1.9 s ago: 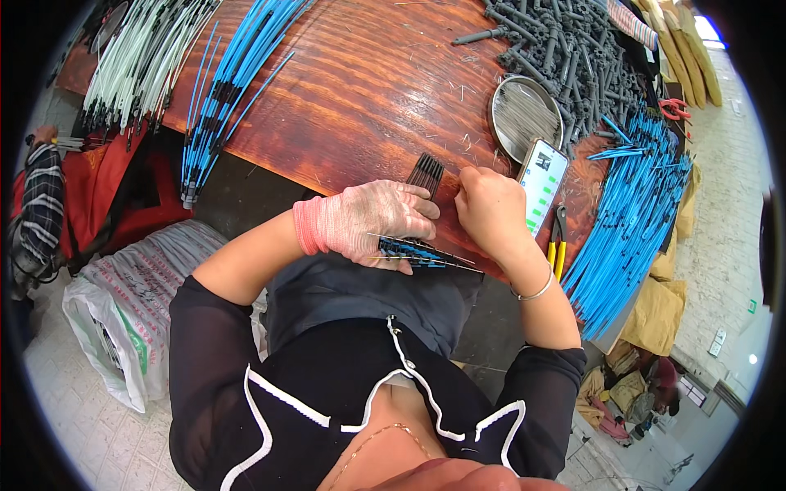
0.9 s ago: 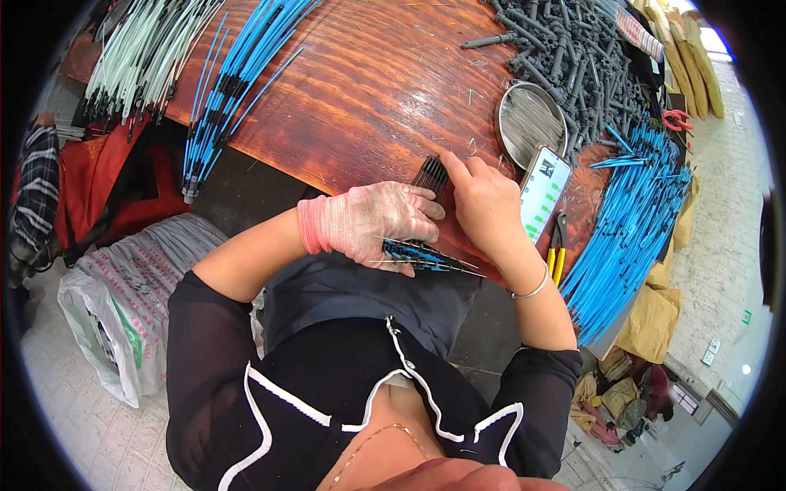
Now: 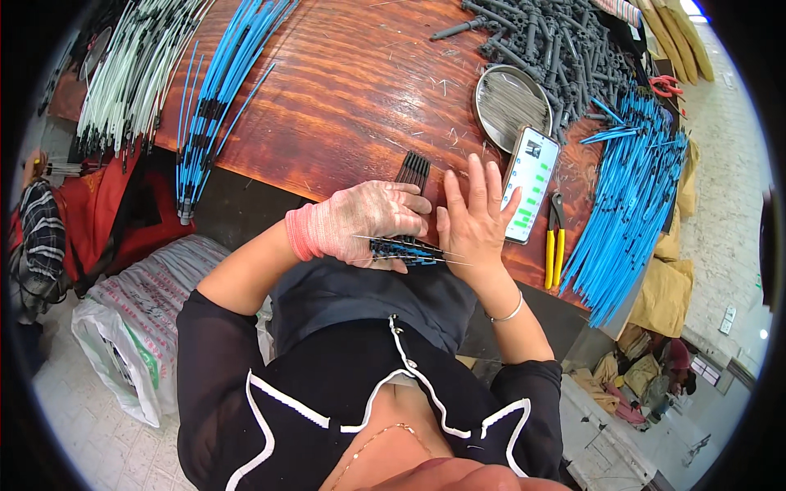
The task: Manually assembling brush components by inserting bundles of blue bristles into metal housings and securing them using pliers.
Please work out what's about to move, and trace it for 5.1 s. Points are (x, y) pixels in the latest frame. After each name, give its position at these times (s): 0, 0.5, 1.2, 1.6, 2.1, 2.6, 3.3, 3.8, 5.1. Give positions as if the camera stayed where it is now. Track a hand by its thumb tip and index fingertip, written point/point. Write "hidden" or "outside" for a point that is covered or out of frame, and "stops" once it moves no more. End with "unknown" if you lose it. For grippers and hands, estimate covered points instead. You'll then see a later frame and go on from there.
bundle of blue ribs with black tips: (405, 250) (401, 242) (397, 232) (399, 231) (427, 353) (444, 245) (450, 255) (439, 272) (413, 250)
left hand: (400, 271)/(425, 233) (402, 266)/(424, 231) (398, 266)/(423, 230) (398, 266)/(423, 226) (418, 305)/(436, 278) (424, 279)/(430, 259) outside outside (373, 224)/(399, 189)
right hand: (442, 210)/(447, 174) (406, 267)/(425, 214) (409, 257)/(451, 172) (374, 277)/(400, 197) (402, 355)/(406, 338) (415, 263)/(414, 255) (426, 259)/(421, 254) (417, 274)/(415, 259) (394, 260)/(389, 255)

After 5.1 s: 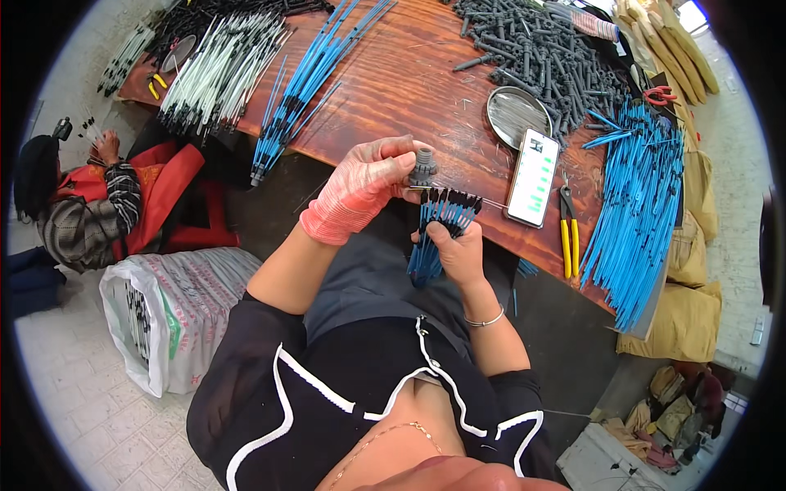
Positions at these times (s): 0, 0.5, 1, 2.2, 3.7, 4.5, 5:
bundle of blue ribs with black tips: (442, 218) (440, 218) (444, 216) (440, 227) (427, 241) (423, 210) (417, 211)
gray notched plastic tube: (422, 169) (418, 171) (421, 174) (417, 201) (409, 229) (414, 172) (407, 176)
left hand: (411, 157)/(429, 151) (426, 193)/(429, 157) (424, 194)/(422, 152) (428, 234)/(422, 198) (395, 259)/(416, 221) (421, 189)/(416, 181) (412, 192)/(409, 182)
right hand: (426, 222)/(422, 225) (422, 221)/(419, 218) (415, 220)/(411, 218) (415, 235)/(411, 232) (416, 246)/(418, 254) (427, 215)/(425, 206) (423, 214)/(426, 194)

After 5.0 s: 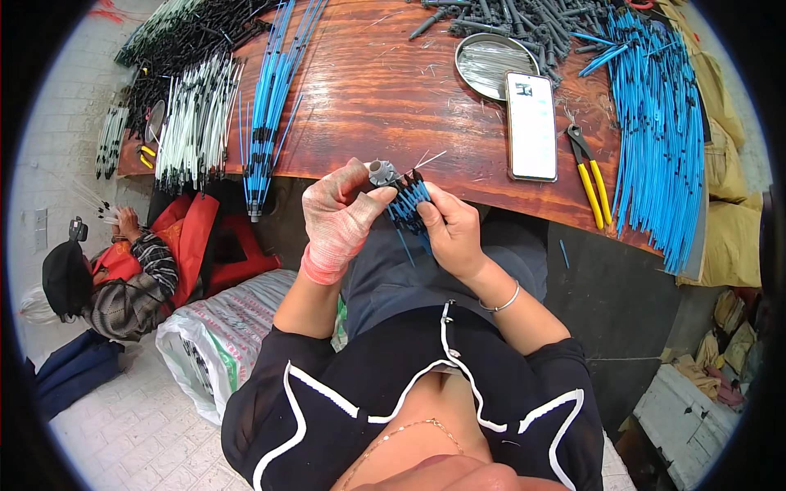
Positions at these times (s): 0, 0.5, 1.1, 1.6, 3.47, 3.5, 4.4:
bundle of blue ribs with black tips: (409, 203) (405, 205) (410, 211) (408, 206) (387, 216) (387, 217) (389, 234)
gray notched plastic tube: (381, 173) (375, 170) (385, 181) (377, 179) (364, 210) (363, 210) (348, 218)
left hand: (391, 189)/(386, 178) (385, 184)/(384, 175) (391, 198)/(390, 182) (393, 192)/(385, 173) (406, 209)/(385, 192) (406, 209)/(383, 194) (392, 215)/(366, 211)
right hand: (416, 205)/(414, 182) (412, 220)/(415, 203) (414, 211)/(414, 212) (406, 214)/(407, 209) (400, 234)/(397, 228) (400, 234)/(396, 228) (405, 241)/(407, 238)

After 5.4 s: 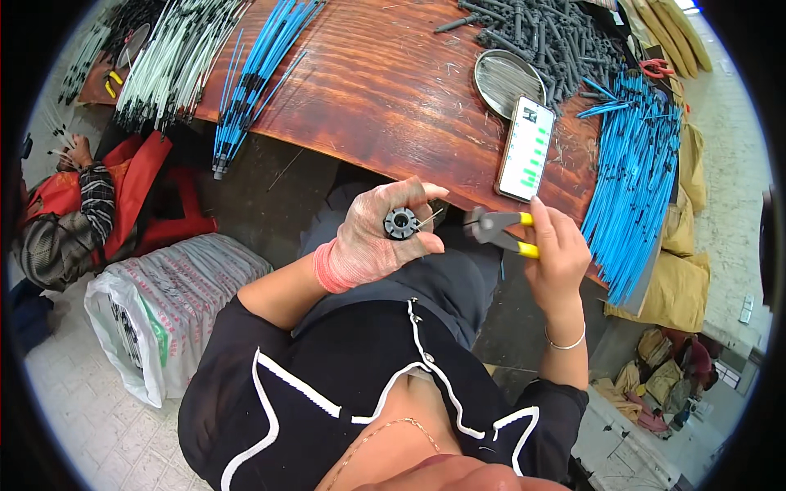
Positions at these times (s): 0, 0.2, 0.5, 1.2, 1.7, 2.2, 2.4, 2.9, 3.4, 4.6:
bundle of blue ribs with black tips: (408, 232) (415, 242) (420, 244) (416, 233) (406, 236) (416, 239) (416, 250) (408, 255) (412, 252) (416, 265)
gray notched plastic tube: (400, 222) (410, 232) (415, 234) (409, 224) (400, 226) (411, 230) (413, 241) (403, 247) (407, 243) (411, 257)
yellow-handled pliers: (511, 232) (489, 225) (495, 223) (485, 221) (469, 227) (486, 241) (484, 262) (471, 284) (474, 282) (489, 282)
left hand: (444, 249)/(434, 210) (450, 261)/(445, 196) (453, 268)/(446, 200) (455, 257)/(441, 192) (440, 264)/(438, 206) (444, 275)/(440, 213) (433, 292)/(440, 228) (417, 314)/(428, 245) (430, 306)/(431, 242) (430, 313)/(428, 257)
right hand: (531, 226)/(535, 196) (523, 214)/(520, 182) (533, 206)/(529, 177) (508, 208)/(510, 183) (480, 221)/(473, 194) (511, 239)/(508, 217) (494, 272)/(496, 243) (473, 310)/(483, 272) (474, 320)/(481, 289) (493, 299)/(504, 298)

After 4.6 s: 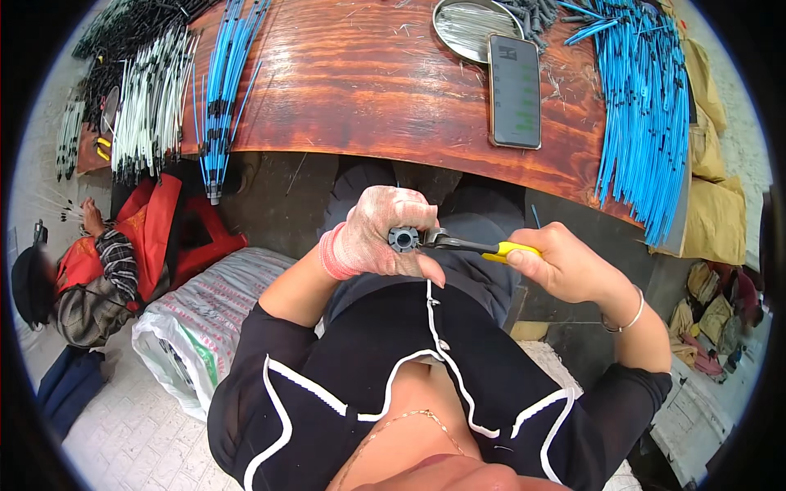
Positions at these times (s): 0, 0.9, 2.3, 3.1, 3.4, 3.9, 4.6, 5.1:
bundle of blue ribs with black tips: (410, 245) (388, 217) (393, 232) (393, 229) (388, 224) (399, 223) (401, 224) (403, 229)
gray notched plastic tube: (403, 238) (371, 219) (384, 237) (380, 233) (375, 228) (387, 231) (391, 232) (391, 236)
yellow-handled pliers: (489, 249) (455, 240) (465, 272) (461, 270) (457, 246) (460, 263) (459, 246) (474, 251)
left hand: (436, 293)/(422, 234) (419, 276)/(398, 180) (412, 298)/(417, 230) (410, 294)/(412, 228) (415, 283)/(405, 223) (426, 283)/(414, 226) (444, 272)/(413, 225) (443, 278)/(411, 227)
right hand: (501, 266)/(520, 261) (477, 263)/(467, 225) (489, 310)/(481, 289) (485, 302)/(469, 285) (481, 277)/(481, 238) (487, 312)/(476, 283) (473, 266)/(483, 253) (482, 273)/(504, 273)

